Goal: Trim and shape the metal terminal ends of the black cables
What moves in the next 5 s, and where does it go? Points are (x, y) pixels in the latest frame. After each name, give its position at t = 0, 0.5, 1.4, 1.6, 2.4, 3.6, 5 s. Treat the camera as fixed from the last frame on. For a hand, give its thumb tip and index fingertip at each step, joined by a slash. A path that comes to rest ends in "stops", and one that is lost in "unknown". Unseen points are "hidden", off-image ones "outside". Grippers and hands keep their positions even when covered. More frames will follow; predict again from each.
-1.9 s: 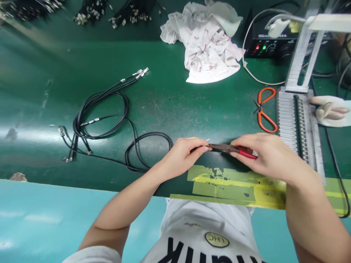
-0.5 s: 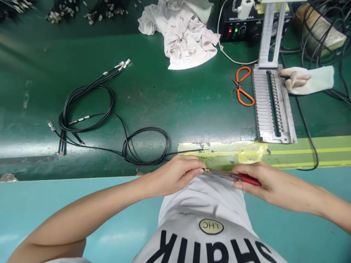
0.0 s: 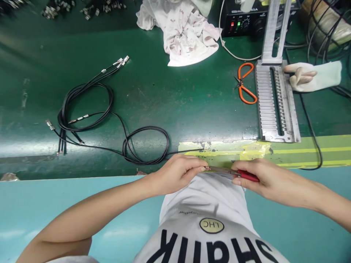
red-handled pliers: (233, 173) (242, 160) (238, 146) (221, 142) (243, 133) (225, 152) (227, 124)
left hand: (205, 170)/(211, 171) (203, 160)/(209, 159) (203, 156)/(206, 155) (204, 157)/(207, 156) (196, 155)/(197, 156) (197, 156)/(202, 155) (201, 152)/(203, 150)
right hand: (235, 183)/(243, 184) (241, 171)/(236, 159) (230, 157)/(228, 150) (212, 156)/(213, 147) (232, 144)/(235, 138) (231, 152)/(224, 150) (209, 150)/(205, 144)

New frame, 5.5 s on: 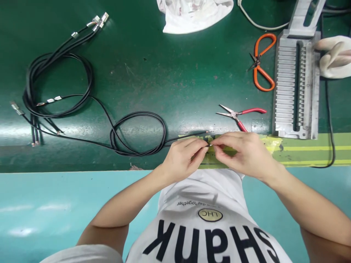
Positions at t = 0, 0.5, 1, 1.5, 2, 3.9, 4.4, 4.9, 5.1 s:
left hand: (206, 150)/(209, 149) (203, 149)/(207, 147) (201, 147)/(208, 142) (202, 148)/(206, 147) (201, 147)/(206, 144) outside outside unknown
right hand: (217, 148)/(211, 147) (227, 148)/(223, 148) (221, 180)/(221, 179) (211, 145)/(207, 144) (215, 145)/(211, 140) outside unknown

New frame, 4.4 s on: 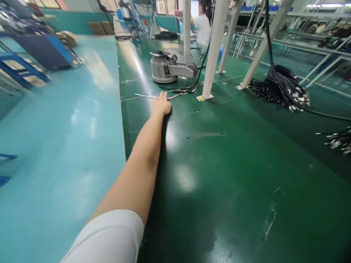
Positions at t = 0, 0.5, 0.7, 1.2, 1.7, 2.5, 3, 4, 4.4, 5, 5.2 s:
thin white strip: (159, 96) (246, 198) outside hidden hidden hidden hidden hidden hidden hidden hidden

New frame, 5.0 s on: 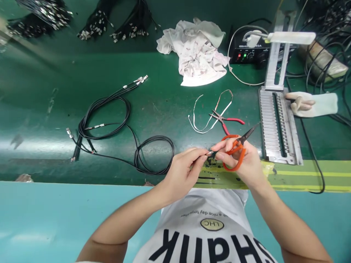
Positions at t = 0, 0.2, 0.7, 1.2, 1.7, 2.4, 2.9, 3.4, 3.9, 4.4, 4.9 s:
orange-handled scissors: (236, 146) (236, 149) (237, 151) (238, 150) (238, 150) (236, 150) (233, 158) (221, 165) stops
left hand: (205, 159)/(212, 156) (204, 160)/(212, 158) (207, 160)/(213, 157) (208, 159)/(213, 158) (208, 160)/(213, 158) (205, 159)/(213, 154) (204, 156)/(209, 152) (204, 155)/(206, 155) (204, 154)/(205, 155) (204, 153)/(204, 150) (206, 153)/(204, 155)
right hand: (217, 157)/(227, 153) (217, 158)/(227, 155) (218, 159)/(228, 155) (218, 160)/(228, 156) (218, 159)/(228, 156) (215, 158)/(227, 155) (216, 168)/(228, 160) (209, 176)/(225, 170) (209, 172)/(222, 168) (211, 173)/(224, 168) (210, 171)/(218, 172)

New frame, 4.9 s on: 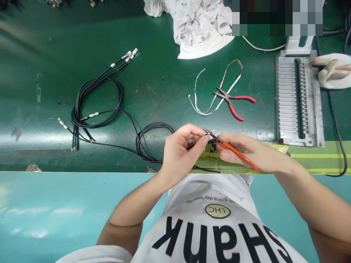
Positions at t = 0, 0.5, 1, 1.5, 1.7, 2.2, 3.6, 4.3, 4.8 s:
orange-handled scissors: (230, 148) (226, 147) (226, 147) (223, 148) (223, 148) (257, 131) (254, 129) stops
left hand: (211, 137)/(208, 139) (210, 135)/(206, 140) (209, 134)/(205, 141) (209, 135)/(205, 142) (208, 135)/(204, 142) (214, 142)/(216, 140) (218, 136)/(218, 143) (218, 137)/(214, 141) (222, 139)/(220, 138)
right hand: (216, 157)/(225, 158) (215, 153)/(230, 150) (213, 157)/(227, 152) (209, 155)/(229, 151) (209, 154)/(228, 150) (226, 138)/(241, 138) (222, 136)/(241, 132) (223, 137)/(240, 131) (230, 137)/(238, 132)

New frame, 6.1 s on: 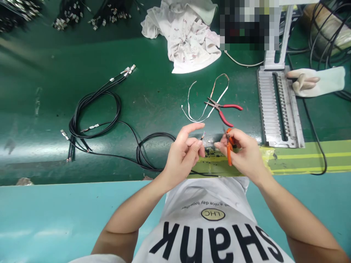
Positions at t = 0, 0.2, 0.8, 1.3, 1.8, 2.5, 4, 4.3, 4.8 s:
orange-handled scissors: (229, 144) (232, 131) (237, 140) (221, 146) (220, 144) (220, 145) stops
left hand: (203, 142)/(203, 127) (206, 148)/(205, 129) (207, 147)/(203, 134) (206, 148)/(204, 136) (204, 144)/(198, 133) (204, 145)/(198, 134) (206, 147)/(199, 136) stops
right hand: (214, 147)/(225, 144) (213, 139)/(224, 136) (213, 143)/(227, 142) (217, 147)/(216, 150) (215, 147)/(224, 143) (214, 145)/(225, 143) (216, 149)/(230, 146) (217, 148)/(230, 146) (218, 146)/(229, 147)

